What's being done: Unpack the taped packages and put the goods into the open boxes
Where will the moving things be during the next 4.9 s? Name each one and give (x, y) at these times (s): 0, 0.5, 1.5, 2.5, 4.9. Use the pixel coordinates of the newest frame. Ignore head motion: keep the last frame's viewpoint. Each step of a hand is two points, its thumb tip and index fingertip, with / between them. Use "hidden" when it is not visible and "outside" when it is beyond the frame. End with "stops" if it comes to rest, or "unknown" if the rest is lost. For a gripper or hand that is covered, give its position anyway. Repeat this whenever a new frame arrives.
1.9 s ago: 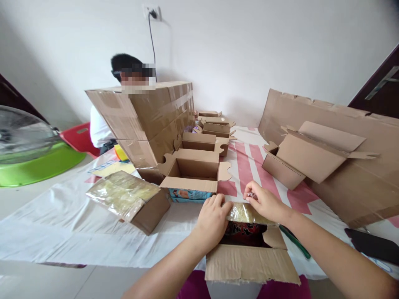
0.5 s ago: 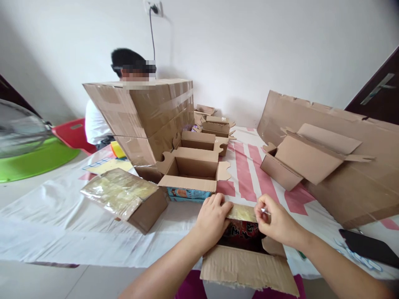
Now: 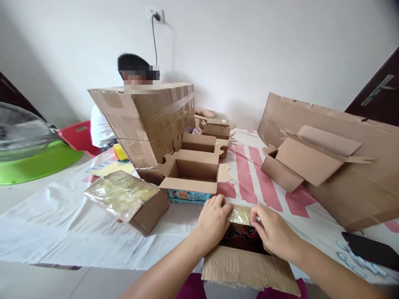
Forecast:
small cardboard box with yellow-taped flap: (246, 248) (247, 250) (245, 239) (239, 237) (239, 237)
left hand: (224, 218)/(232, 210) (237, 227)/(233, 209) (236, 228)/(233, 212) (212, 197)/(207, 195) unknown
right hand: (257, 222)/(256, 226) (258, 226)/(258, 218) (241, 206)/(240, 208) (216, 208)/(206, 207) unknown

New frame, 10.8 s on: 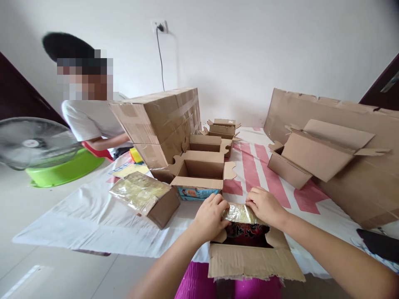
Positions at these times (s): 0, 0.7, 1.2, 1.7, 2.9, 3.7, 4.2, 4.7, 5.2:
small cardboard box with yellow-taped flap: (249, 241) (249, 239) (249, 242) (249, 242) (249, 242) (247, 236) (247, 234) (247, 231) (245, 230)
left hand: (228, 220)/(228, 212) (229, 221)/(227, 212) (214, 201)/(215, 193) (250, 252)/(243, 233) (199, 225)/(195, 222) (235, 249)/(233, 223) (228, 235)/(229, 232) (230, 244)/(222, 206) (222, 271)/(219, 217)
right hand: (248, 201)/(248, 206) (246, 219)/(239, 216) (260, 203)/(256, 203) (263, 246)/(261, 249) (367, 292)/outside (244, 243)/(241, 222) (256, 235)/(259, 204) (260, 231)/(256, 224) (266, 232)/(279, 202)

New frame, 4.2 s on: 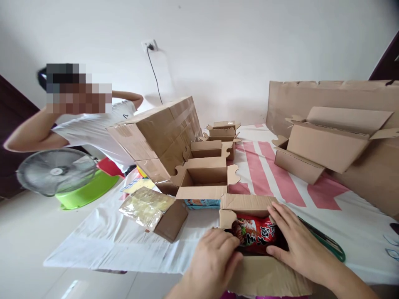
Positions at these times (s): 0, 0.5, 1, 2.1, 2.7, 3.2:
small cardboard box with yellow-taped flap: (257, 243) (257, 239) (254, 238) (285, 246) (285, 251) (268, 254)
white sticker with blue border: hidden hidden hidden (238, 236) (236, 245) hidden
left hand: (235, 247)/(236, 242) (239, 255)/(228, 214) (235, 286)/(226, 226) (224, 268)/(226, 251) (242, 254)/(233, 244) (228, 240)/(225, 233)
right hand: (268, 242)/(267, 208) (271, 238)/(267, 229) (279, 239)/(288, 204) (299, 218)/(304, 213) (292, 218)/(296, 211) (278, 216)/(282, 208)

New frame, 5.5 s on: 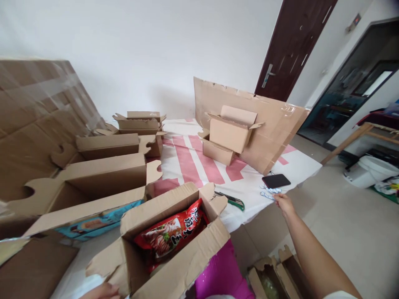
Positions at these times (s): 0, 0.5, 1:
right hand: (273, 192)/(273, 192) (276, 184)/(277, 188) (184, 248)/(179, 221)

